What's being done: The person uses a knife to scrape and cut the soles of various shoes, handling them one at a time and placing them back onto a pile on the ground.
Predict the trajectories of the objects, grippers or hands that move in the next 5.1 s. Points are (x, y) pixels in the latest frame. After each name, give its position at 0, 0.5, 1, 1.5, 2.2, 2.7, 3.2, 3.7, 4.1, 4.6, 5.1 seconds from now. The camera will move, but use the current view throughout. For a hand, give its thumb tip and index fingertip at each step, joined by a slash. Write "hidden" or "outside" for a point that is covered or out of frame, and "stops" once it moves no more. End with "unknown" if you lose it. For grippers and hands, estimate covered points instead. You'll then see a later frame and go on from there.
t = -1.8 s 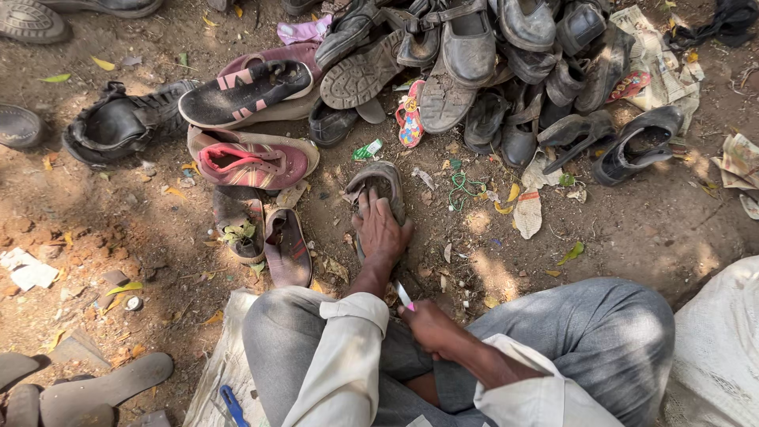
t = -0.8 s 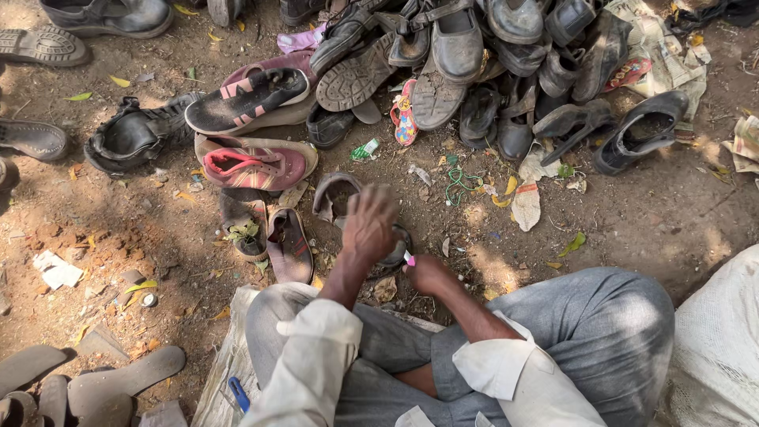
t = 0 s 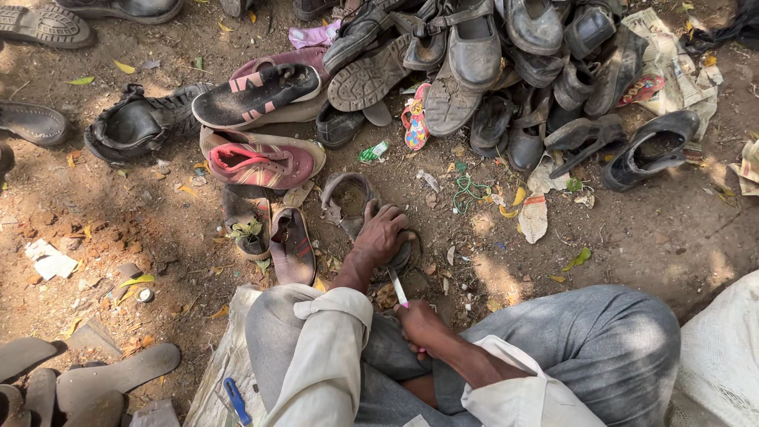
knife with pink handle: (400, 293) (413, 263) (423, 232) (422, 249) (388, 276) (413, 255) (405, 253) (407, 262) (400, 261) (401, 278) (396, 291)
worn gray-brown shoe: (370, 225) (365, 223) (359, 235) (363, 235) (362, 232) (375, 224) (372, 228) (373, 229) (370, 230) (367, 241) (370, 238)
left hand: (414, 236)/(405, 227) (406, 245)/(407, 211) (394, 207)/(387, 204) (393, 200)/(384, 206) (388, 191)/(383, 197) (411, 206)/(365, 177) (413, 218)/(373, 180) (416, 219)/(375, 180) (416, 218)/(376, 181) (408, 212)/(384, 184) (399, 207)/(380, 184)
right hand: (400, 309)/(401, 326) (409, 267)/(416, 281) (422, 240)/(427, 250) (420, 257)/(424, 275) (386, 289)/(387, 306) (418, 262)/(417, 264) (403, 257)/(405, 276) (404, 267)/(412, 290) (394, 263)/(397, 281) (395, 282)/(395, 298) (386, 304)/(390, 318)

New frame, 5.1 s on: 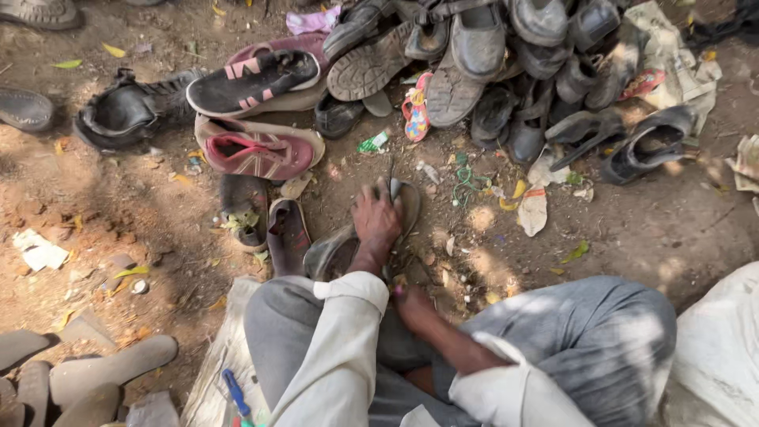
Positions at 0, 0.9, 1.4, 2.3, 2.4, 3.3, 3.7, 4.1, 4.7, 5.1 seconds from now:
knife with pink handle: (396, 286) (412, 221) (513, 229) (427, 237) (437, 246) (443, 223) (434, 234) (412, 195) (383, 174) (395, 207)
worn gray-brown shoe: (370, 232) (379, 236) (393, 220) hidden hidden hidden hidden hidden hidden hidden
brown sandal with treaded sole: (453, 93) (453, 93) (453, 93) (453, 93) (453, 93) (364, 196) stops
small colorful flip-flop: (416, 109) (416, 109) (416, 109) (416, 109) (424, 81) (447, 174) stops
left hand: (399, 201)/(380, 178) (127, 356)/(121, 352) (401, 262)/(375, 237) (424, 130)/(404, 95) (453, 121)/(445, 80) (350, 230)/(305, 211) (400, 213)/(380, 181) (390, 203)/(375, 185) (381, 202)/(372, 193) (381, 203)/(372, 192)
right hand: (386, 299)/(390, 313) (409, 243)/(417, 243) (507, 258)/(503, 263) (436, 261)/(442, 266) (437, 261)/(444, 263) (444, 245)/(443, 252) (442, 257)/(437, 263) (420, 213)/(419, 223) (393, 187)/(399, 195) (400, 222)/(401, 233)

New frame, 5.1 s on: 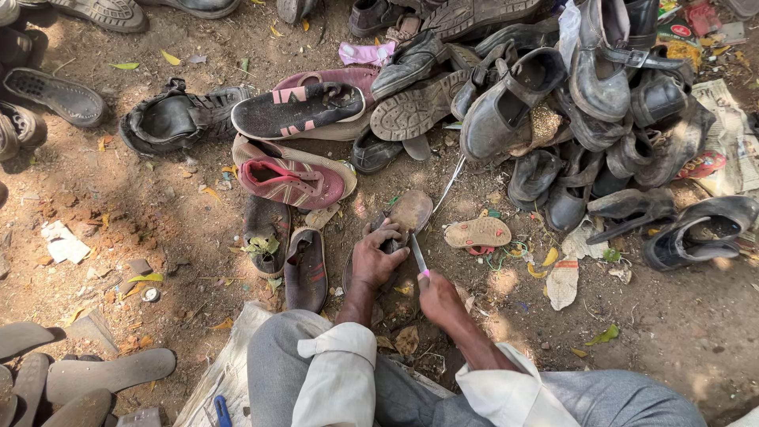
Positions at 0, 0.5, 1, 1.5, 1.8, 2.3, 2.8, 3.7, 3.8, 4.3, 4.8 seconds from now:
knife with pink handle: (419, 257) (412, 243) (404, 273) (406, 279) (398, 288) (405, 299) (412, 310) (440, 279) (441, 278) stops
brown sandal with treaded sole: (389, 241) (387, 231) (389, 236) (389, 237) (389, 242) (390, 246) (400, 244) (429, 232) (431, 232) (408, 250) (404, 251)
left hand: (406, 253)/(399, 239) (399, 246)/(393, 235) (397, 249)/(394, 239) (398, 242)/(391, 227) (400, 242)/(392, 230) (401, 235)/(393, 224) (386, 216)/(389, 226) (403, 252)/(423, 209) (415, 241)/(432, 204) (415, 273)/(398, 274) (424, 263)/(419, 241)
right hand: (421, 274)/(421, 284) (411, 265)/(410, 276) (407, 273)/(403, 282) (410, 291)/(412, 307) (396, 287)/(399, 306) (385, 312)/(385, 333) (430, 328)/(435, 341) (453, 307)/(451, 307) (452, 305)/(450, 307) (450, 292)/(447, 299) (447, 291)/(447, 301)

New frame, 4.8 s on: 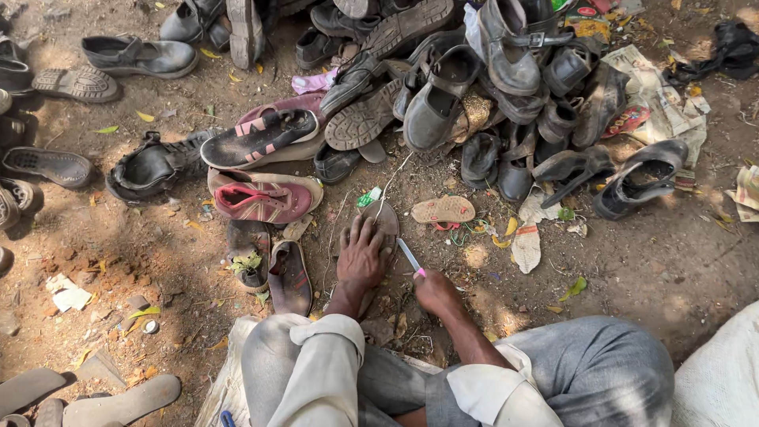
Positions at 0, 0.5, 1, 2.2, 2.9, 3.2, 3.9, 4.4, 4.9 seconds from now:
knife with pink handle: (412, 259) (403, 246) (410, 257) (388, 288) (435, 284) (417, 266) (427, 265) (427, 259) (405, 265)
brown sandal with treaded sole: (370, 243) (368, 245) (370, 246) (368, 244) (371, 251) (370, 266) (380, 262) (308, 247) hidden
left hand: (389, 251)/(382, 232) (382, 239)/(378, 235) (380, 237)/(376, 235) (378, 229)/(374, 230) (387, 241)/(369, 229) (288, 230)/(263, 228) (376, 294)/(348, 273) (297, 288)/(269, 259) (381, 199)/(371, 175)
right hand: (418, 275)/(422, 286) (411, 261)/(416, 274) (413, 269)/(419, 283) (392, 294)/(400, 314) (442, 300)/(457, 310) (429, 284)/(434, 292) (439, 283)/(441, 291) (438, 280)/(437, 277) (418, 282)/(424, 283)

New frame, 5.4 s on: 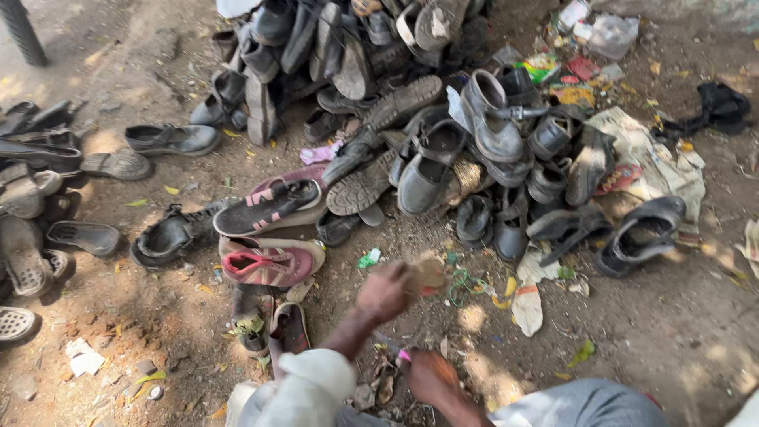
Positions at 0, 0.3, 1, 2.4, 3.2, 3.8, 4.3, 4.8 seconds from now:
knife with pink handle: (395, 349) (388, 349) (402, 363) (416, 324) (425, 326) (430, 334) (427, 334) (413, 333)
small colorful flip-flop: (423, 275) (184, 182) hidden hidden hidden hidden hidden hidden
black Mary Jane shoe: (431, 167) (431, 167) (424, 178) (394, 294) (405, 293) stops
left hand: (415, 293)/(413, 269) (178, 208)/(179, 196) (407, 211)/(405, 215) (400, 322)/(390, 312) (405, 313)/(402, 310) (412, 312)/(407, 313) (410, 304)/(407, 297) (412, 305)/(408, 293)
right hand: (402, 359)/(410, 363) (402, 367)/(406, 374) (399, 365)/(406, 374) (424, 345)/(432, 345) (431, 349)/(439, 351) (435, 357)/(443, 356) (426, 347)/(428, 360) (416, 343)/(410, 365)

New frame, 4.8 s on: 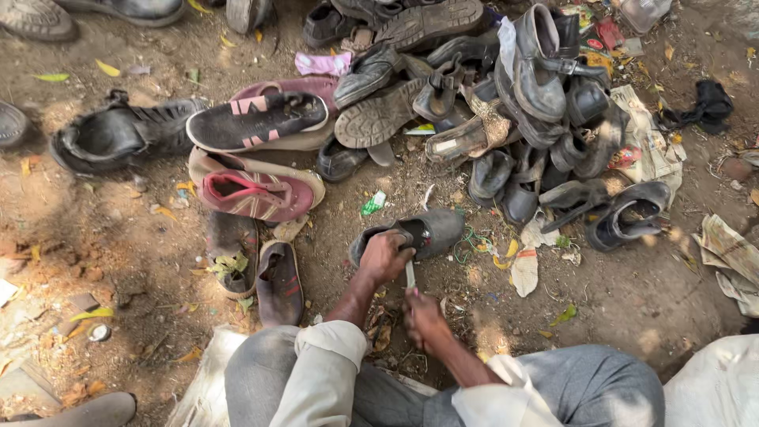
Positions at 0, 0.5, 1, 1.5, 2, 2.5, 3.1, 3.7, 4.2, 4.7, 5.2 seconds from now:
knife with pink handle: (410, 279) (407, 293) (404, 291) (394, 287) (397, 267) (398, 265) (401, 305) hidden hidden (406, 286) (407, 288)
black Mary Jane shoe: (409, 240) (414, 244) (412, 251) (400, 238) (389, 231) (389, 230) (390, 230) (388, 223) stops
left hand: (414, 251)/(410, 237) (414, 255)/(409, 247) (410, 254)/(410, 248) (383, 283)/(376, 267) (391, 263)/(384, 263) (399, 266)/(394, 266) (402, 263)/(397, 262) (410, 259)/(406, 257) (416, 257)/(408, 257) (415, 282)/(408, 276) (416, 283)/(416, 281)
right hand: (412, 289)/(404, 309) (402, 293)/(397, 308) (400, 292)/(390, 303) (392, 293)/(392, 311) (401, 279)/(399, 295) (401, 274)/(401, 288) (398, 308)/(395, 320) (383, 292)/(379, 306) (387, 296)/(382, 311) (404, 291)/(396, 303) (402, 293)/(396, 308)

